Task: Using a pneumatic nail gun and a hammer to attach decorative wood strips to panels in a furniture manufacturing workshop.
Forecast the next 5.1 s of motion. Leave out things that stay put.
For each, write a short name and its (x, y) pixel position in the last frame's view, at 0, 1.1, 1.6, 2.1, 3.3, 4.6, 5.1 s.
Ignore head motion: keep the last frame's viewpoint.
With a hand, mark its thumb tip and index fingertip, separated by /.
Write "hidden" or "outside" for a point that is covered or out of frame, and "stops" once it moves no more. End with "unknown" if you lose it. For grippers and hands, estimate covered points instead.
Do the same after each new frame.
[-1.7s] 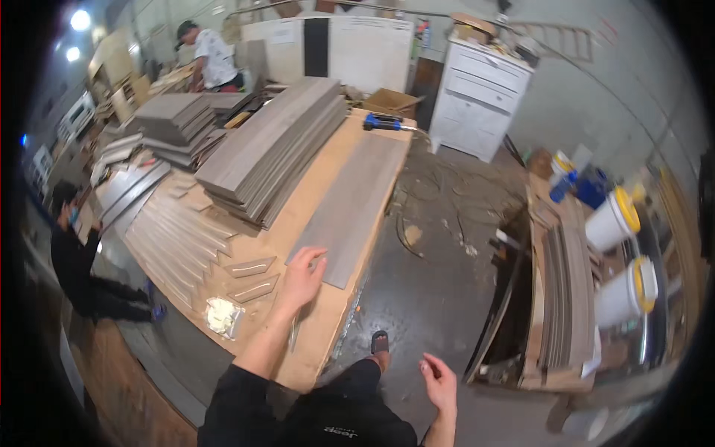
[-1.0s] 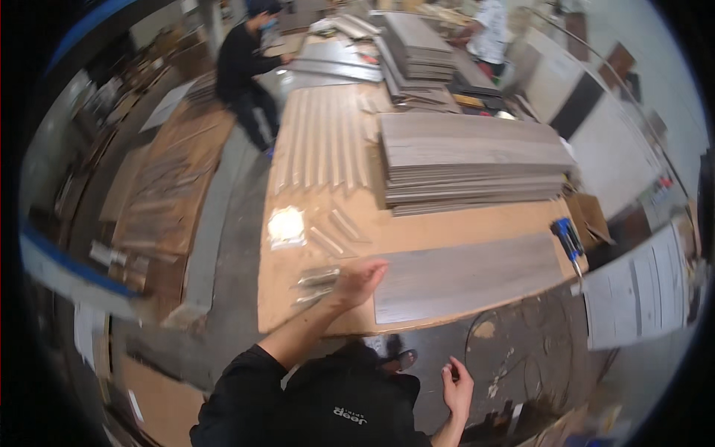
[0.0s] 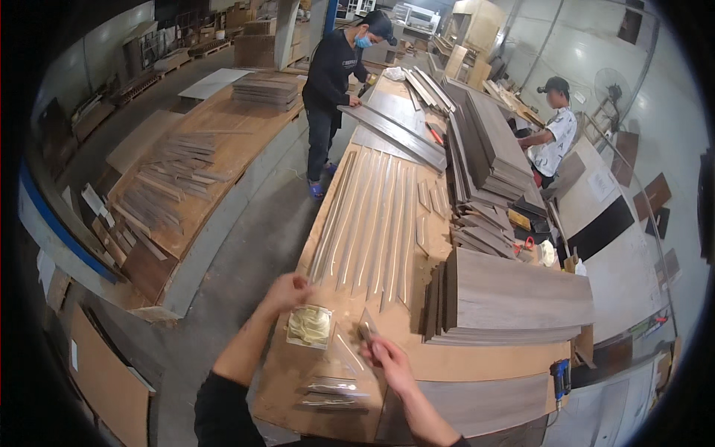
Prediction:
long mitred wood strip: (331, 215) (452, 411) (482, 382) (482, 379) (454, 374) (456, 386) (456, 386)
short mitred wood strip: (332, 387) (332, 387) (332, 387) (332, 387) (332, 387) (384, 400) (513, 424)
left hand: (314, 287)/(310, 286) (419, 424)/(438, 407) (467, 401)/(473, 385) (470, 395)/(479, 380) (418, 391)/(421, 376) (394, 404)/(393, 400) (500, 399)/(493, 407)
right hand: (375, 344)/(369, 337) (488, 419)/(491, 403) (535, 377)/(540, 372) (534, 377)/(540, 369) (537, 376)/(537, 370) (467, 424)/(473, 412) (508, 433)/(530, 412)

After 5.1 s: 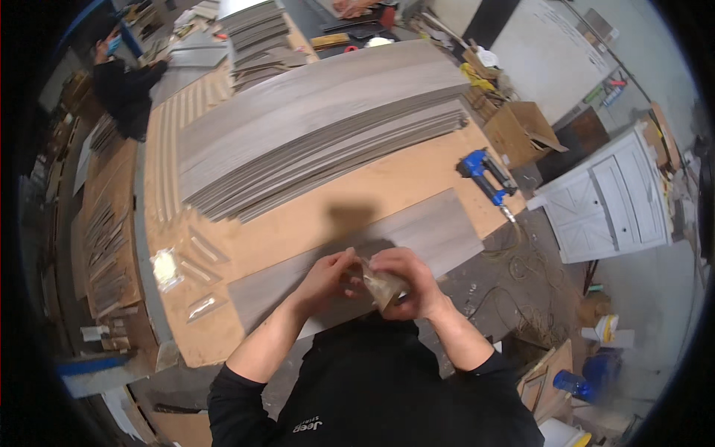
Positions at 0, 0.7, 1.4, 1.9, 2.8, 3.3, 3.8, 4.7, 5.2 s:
long mitred wood strip: (186, 157) (186, 157) (186, 157) (186, 157) (186, 157) (186, 157) (186, 157) (259, 238) (352, 313)
short mitred wood strip: (378, 285) (470, 209) (458, 211) (455, 209) (464, 217) stops
left hand: (352, 250)/(358, 262) (422, 224)/(415, 203) (429, 218)/(421, 200) (428, 219)/(422, 201) (329, 253)/(324, 246) (214, 241)/(206, 234) (212, 219)/(207, 221) (267, 376)/(265, 364) (332, 314)/(346, 298)
right hand: (380, 300)/(375, 263) (470, 229)/(474, 212) (454, 229)/(463, 209) (449, 224)/(459, 205) (473, 229)/(480, 214) (399, 287)/(399, 270) (368, 296)/(368, 283) (241, 240)/(244, 184) (395, 279)/(390, 281)

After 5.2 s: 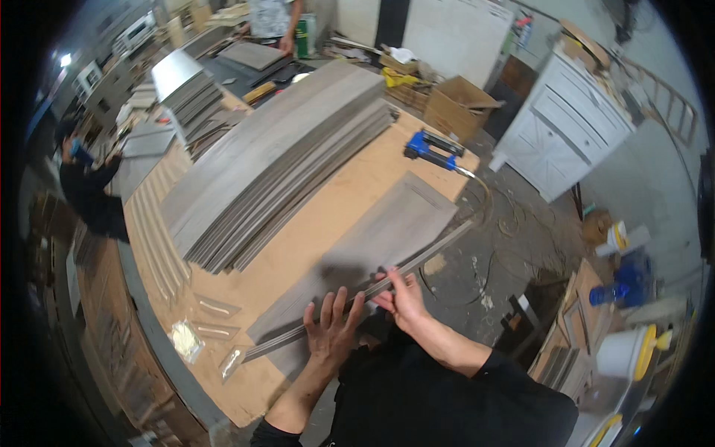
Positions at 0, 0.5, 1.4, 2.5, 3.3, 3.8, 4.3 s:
long mitred wood strip: (363, 296) (384, 294) (389, 293) (374, 298) stops
short mitred wood strip: (231, 363) (231, 363) (231, 363) (240, 358) (309, 316) (271, 337) (266, 349)
left hand: (350, 316)/(356, 295) (353, 337)/(346, 314) (363, 330)/(355, 307) (246, 365)/(228, 353) (308, 331)/(290, 320) (298, 335)/(276, 328) (292, 345)/(274, 351)
right hand: (393, 265)/(390, 270) (443, 237)/(443, 253) (435, 230)/(439, 247) (385, 243)/(394, 249) (311, 304)/(313, 309) (299, 303)/(299, 298) (278, 322)/(263, 314)

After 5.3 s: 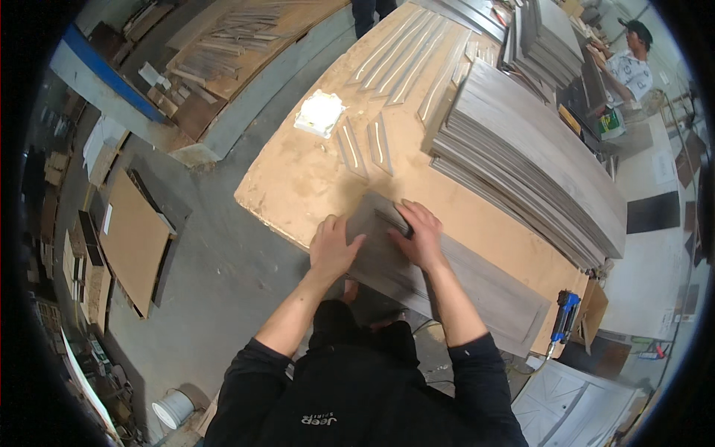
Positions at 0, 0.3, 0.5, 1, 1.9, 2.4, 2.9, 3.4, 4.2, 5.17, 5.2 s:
grey wood-grain panel: (456, 282) (441, 276) (447, 280) (454, 279) (478, 315) (489, 324) (490, 326) (489, 327) (493, 333) (498, 314) (497, 313)
blue pneumatic nail gun: (565, 315) (565, 315) (565, 315) (565, 315) (565, 315) (565, 315) (565, 315) (565, 315) (565, 315) (566, 369) (559, 381)
left hand: (362, 236)/(345, 211) (334, 278)/(334, 240) (317, 258)/(330, 231) (311, 249)/(323, 224) (499, 327)/(512, 325) (507, 337)/(515, 335) (506, 338)/(513, 336) (504, 341)/(511, 338) (502, 349)/(516, 343) (494, 348)/(512, 342) (494, 346)/(512, 341)
right hand: (396, 229)/(399, 206) (508, 322)/(522, 308) (508, 347)/(526, 329) (506, 350)/(520, 334) (495, 339)/(498, 347) (492, 336)/(500, 348) (491, 336)/(500, 349) (487, 335)/(498, 349) (494, 360)/(502, 365) (557, 360)/(575, 363) (552, 372)/(568, 373)

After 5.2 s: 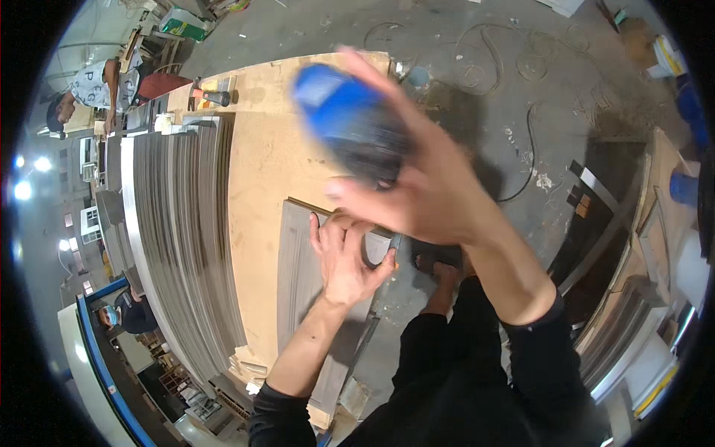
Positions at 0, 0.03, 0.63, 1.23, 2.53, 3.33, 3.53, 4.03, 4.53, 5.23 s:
grey wood-grain panel: (318, 296) (318, 297) (341, 308) (345, 309) (331, 333) (342, 337) (336, 341) (330, 333) stops
blue pneumatic nail gun: (352, 121) (401, 139) (446, 275) (443, 281) (303, 102) (303, 102) (303, 102) (303, 102) (303, 102) (289, 107)
left hand: (393, 249)/(374, 222) (391, 249)/(371, 223) (384, 246)/(368, 218) (383, 248)/(369, 219) (356, 377)/(334, 370) (351, 357)/(323, 342) (372, 276)/(355, 265) (374, 272)/(361, 268) (376, 272)/(362, 268) (393, 265)/(359, 258)
right hand: (336, 177)/(336, 65) (365, 200)/(379, 68) (437, 302)/(440, 246) (430, 305)/(436, 255) (377, 216)/(353, 175) (408, 278)/(409, 235) (397, 279)/(393, 242) (390, 286)/(386, 253) (398, 287)/(392, 258) (308, 127)/(274, 90)

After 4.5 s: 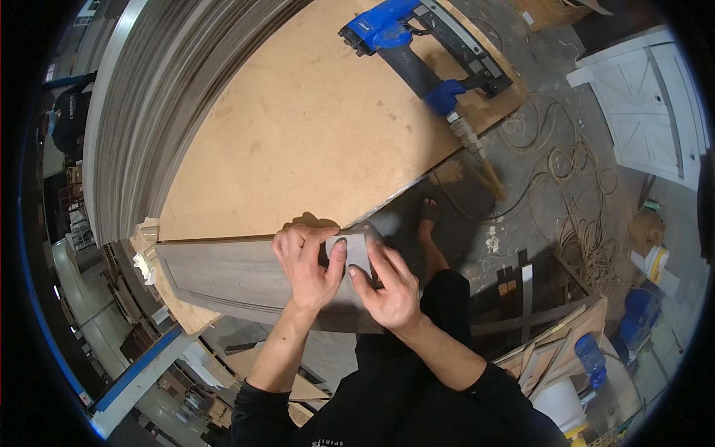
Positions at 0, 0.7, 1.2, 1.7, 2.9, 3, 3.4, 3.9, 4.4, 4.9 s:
grey wood-grain panel: (266, 279) (272, 283) (274, 278) (283, 272) (253, 289) (251, 291) (253, 277) (295, 305) (307, 341) (270, 266)
blue pneumatic nail gun: (422, 54) (414, 45) (452, 246) (423, 249) (487, 227) (433, 171) (383, 72) stops
left hand: (343, 242)/(333, 231) (362, 246)/(339, 222) (356, 251)/(334, 228) (349, 256)/(330, 233) (361, 246)/(333, 226) (365, 254)/(332, 227) (326, 313)/(305, 309) (353, 365)/(339, 354) (307, 396)/(310, 388) (202, 301)/(209, 304)
right hand: (355, 270)/(368, 241) (410, 79)/(419, 18) (471, 274)/(440, 216) (440, 274)/(399, 227) (472, 280)/(479, 170) (431, 215)/(405, 106) (304, 225)/(294, 198) (366, 313)/(367, 296) (311, 303)/(310, 295) (333, 262)/(338, 264)

